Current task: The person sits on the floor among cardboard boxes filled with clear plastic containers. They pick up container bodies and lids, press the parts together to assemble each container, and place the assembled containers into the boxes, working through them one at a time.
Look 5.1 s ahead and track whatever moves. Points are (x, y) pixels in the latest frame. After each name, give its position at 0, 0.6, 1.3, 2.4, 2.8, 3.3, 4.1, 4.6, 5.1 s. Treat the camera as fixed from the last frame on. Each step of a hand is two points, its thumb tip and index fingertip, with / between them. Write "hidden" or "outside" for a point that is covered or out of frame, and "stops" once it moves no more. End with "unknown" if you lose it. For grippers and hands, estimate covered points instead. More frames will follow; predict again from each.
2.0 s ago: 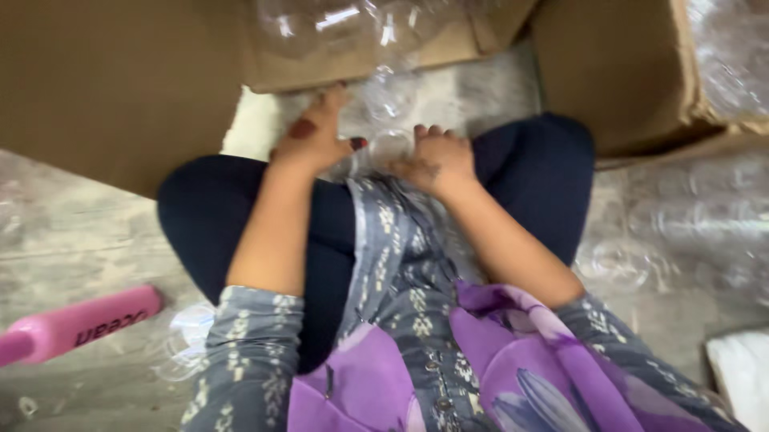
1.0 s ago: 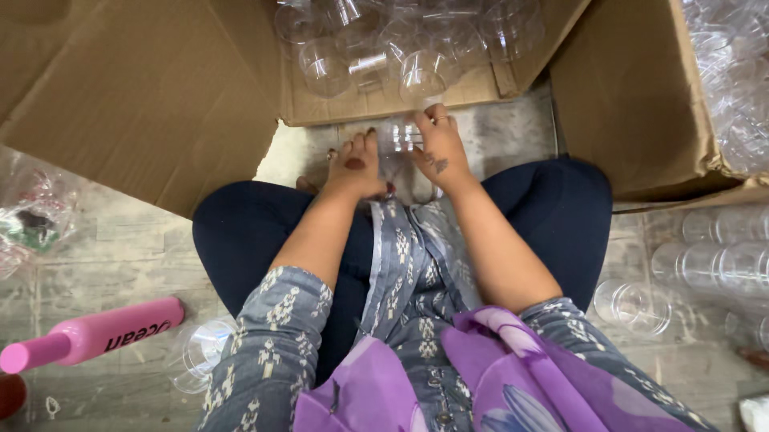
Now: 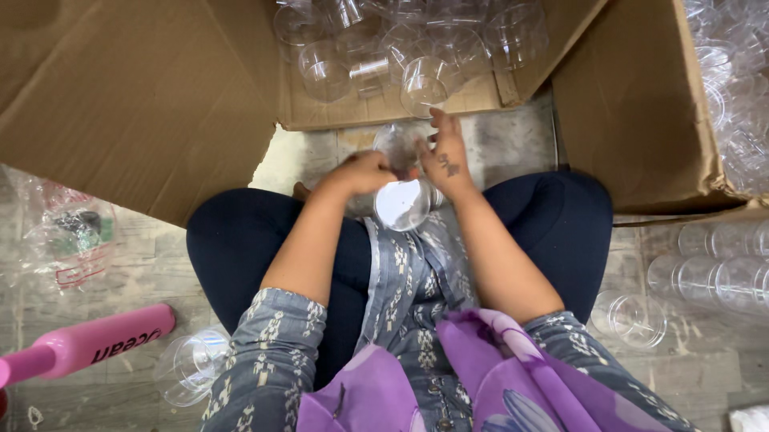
clear plastic container body: (399, 146) (423, 118) (390, 123) (392, 133) (392, 135) (410, 142) (409, 142) (416, 139) (413, 152)
clear round plastic lid: hidden hidden hidden (454, 138) (448, 146) (432, 145) (429, 145) (443, 142) (428, 150)
left hand: (393, 182)/(386, 172) (391, 117)/(368, 75) (406, 120)/(384, 97) (401, 113)/(393, 105) (397, 116)/(393, 104) (403, 137)/(417, 114) (410, 132)/(409, 115) (432, 169)/(408, 102) (417, 178)/(420, 111)
right hand: (420, 143)/(433, 111) (404, 153)/(443, 99) (443, 120)/(427, 117) (431, 157)/(459, 139) (425, 144)/(454, 119) (420, 176)/(440, 109) (422, 171)/(435, 107) (440, 160)/(441, 107) (421, 171)/(428, 116)

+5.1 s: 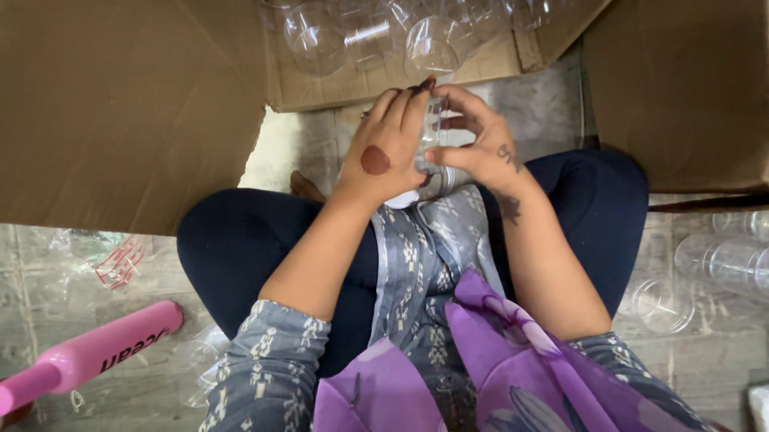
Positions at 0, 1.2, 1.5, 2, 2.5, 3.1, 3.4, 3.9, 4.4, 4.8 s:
clear plastic container body: (421, 132) (649, 309) (665, 305) (711, 323) hidden hidden hidden hidden hidden hidden
clear round plastic lid: (437, 130) (660, 312) (685, 306) (728, 325) hidden hidden hidden hidden hidden hidden
left hand: (426, 162)/(428, 86) (421, 163)/(428, 123) (415, 160)/(420, 124) (411, 168)/(421, 117) (428, 173)/(433, 127) (497, 223)/(501, 189) (479, 204)/(474, 193) stops
right hand: (430, 154)/(436, 90) (650, 304)/(727, 312) (678, 308)/(682, 297) (757, 323)/(734, 310) outside outside outside outside outside outside

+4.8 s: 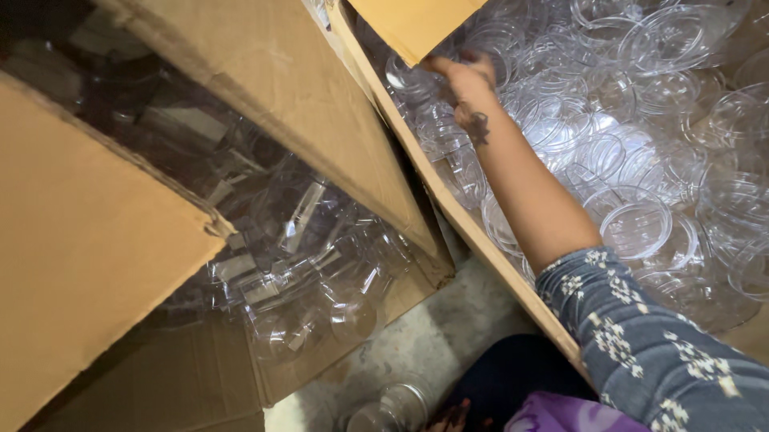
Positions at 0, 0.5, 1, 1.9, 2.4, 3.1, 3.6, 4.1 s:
bunch of clear plastic lids: (451, 66) (458, 79) (433, 369) (433, 369) (433, 369) hidden hidden hidden
bunch of clear plastic lids: hidden hidden hidden (488, 93) (461, 387) (461, 387) hidden hidden
left hand: (482, 407)/(474, 408) (483, 428)/(484, 408) outside/(480, 408) outside/(480, 411) outside/(470, 417) outside/(484, 421) outside/(492, 406) (507, 426)/(485, 385)
right hand: (426, 64)/(458, 42) (475, 68)/(476, 42) (421, 292)/(373, 182) (489, 144)/(461, 74) (462, 216)/(404, 122) (449, 181)/(443, 162) (464, 192)/(457, 170) (506, 159)/(526, 113)

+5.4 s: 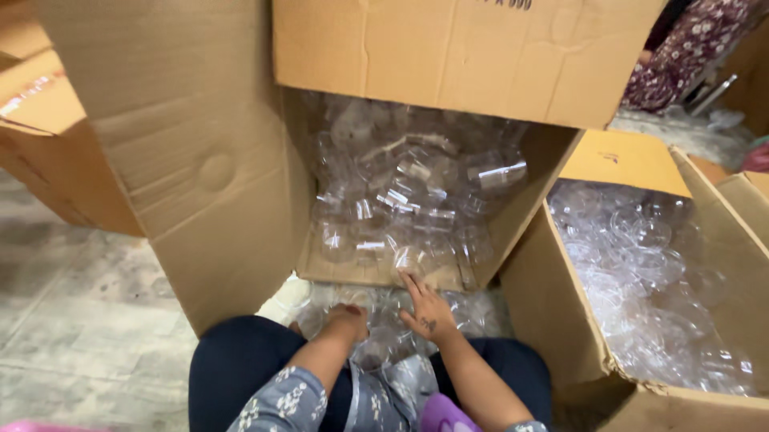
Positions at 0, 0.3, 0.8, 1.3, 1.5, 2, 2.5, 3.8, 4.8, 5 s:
clear plastic container body: (408, 260) (412, 281) (385, 321) (361, 333) (362, 334) (387, 339) (386, 342) (402, 355) outside outside
clear round plastic lid: hidden hidden hidden (394, 316) (402, 321) (397, 334) (397, 338) (416, 355) outside outside
left hand: (362, 331)/(359, 321) (380, 324)/(364, 297) (379, 304)/(356, 284) (346, 306)/(332, 304) (341, 308)/(341, 305) (378, 321)/(391, 321) (378, 322)/(390, 316) (400, 350)/(401, 323) outside/(426, 373) outside/(425, 378)
right hand: (401, 315)/(407, 270) (408, 296)/(411, 292) (389, 353)/(409, 306) (382, 354)/(395, 341) (403, 326)/(411, 328) (394, 334)/(402, 323) (395, 330)/(394, 307) (410, 382)/(413, 329) outside/(526, 409) outside

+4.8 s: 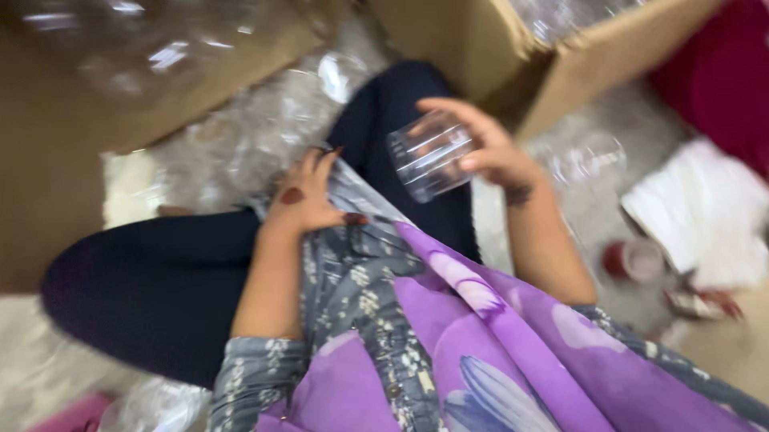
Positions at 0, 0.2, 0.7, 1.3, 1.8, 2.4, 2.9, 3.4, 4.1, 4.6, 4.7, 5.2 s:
clear plastic container body: (433, 156) (595, 141) (624, 146) (606, 119) stops
clear round plastic lid: (411, 166) (575, 149) (612, 152) hidden hidden hidden hidden hidden hidden hidden hidden hidden
clear plastic container body: hidden hidden hidden hidden (173, 51) (173, 51) (178, 63) (248, 139) (269, 146) (272, 142) (273, 142) (373, 142)
clear round plastic lid: hidden hidden hidden hidden hidden hidden (328, 102) (307, 88) (298, 140) (297, 135) (298, 135) (395, 147)
left hand: (362, 219)/(332, 141) (361, 221)/(335, 146) (364, 214)/(339, 146) (370, 206)/(343, 142) (369, 199)/(341, 141) (222, 110)/(168, 83) (187, 48)/(182, 51) (262, 155)/(238, 149) (262, 144)/(248, 102) (275, 144)/(264, 104) (278, 145)/(264, 103) (256, 130)/(238, 100)
right hand: (467, 166)/(431, 103) (594, 164)/(617, 93) (612, 158)/(651, 111) (535, 94)/(547, 77) (330, 66)/(366, 28) (320, 84)/(318, 65) (333, 104)/(318, 86) (296, 67)/(307, 56) (312, 172)/(281, 110) (311, 168)/(280, 100) (311, 168)/(280, 99) (434, 150)/(379, 111)

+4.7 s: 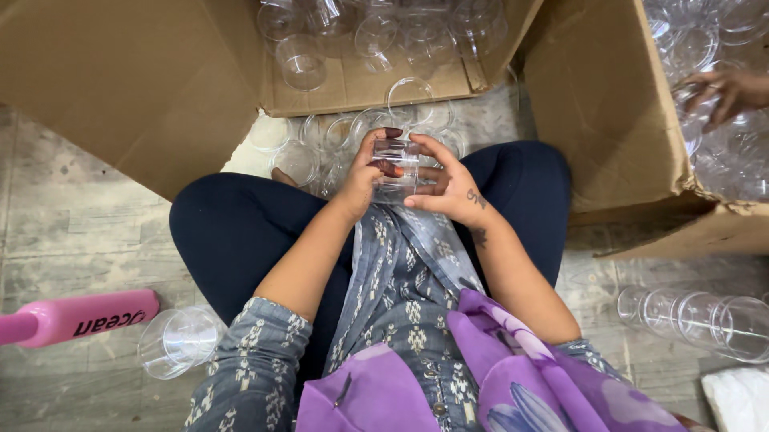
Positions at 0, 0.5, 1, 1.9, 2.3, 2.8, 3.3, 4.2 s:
clear plastic container body: (394, 170) (485, 214) (635, 360) (657, 348) (640, 324) stops
clear round plastic lid: (412, 170) (495, 223) (630, 363) (650, 350) hidden hidden hidden hidden
clear plastic container body: (300, 62) (300, 62) (300, 62) (300, 62) (300, 62) (300, 62) (334, 91) (426, 165)
clear round plastic lid: hidden hidden hidden hidden hidden (435, 152) (431, 153) (447, 171)
left hand: (391, 171)/(397, 133) (382, 152)/(379, 122) (350, 149)/(346, 133) (357, 153)/(355, 135) (377, 128)/(372, 106) (319, 90)/(298, 57) (356, 114)/(338, 101) (439, 201)/(441, 120)
right hand: (411, 204)/(414, 137) (531, 243)/(493, 185) (600, 350)/(657, 367) (630, 350)/(673, 351) (617, 325)/(636, 320) (447, 174)/(474, 125) (438, 168)/(450, 119) (439, 206)/(450, 135)

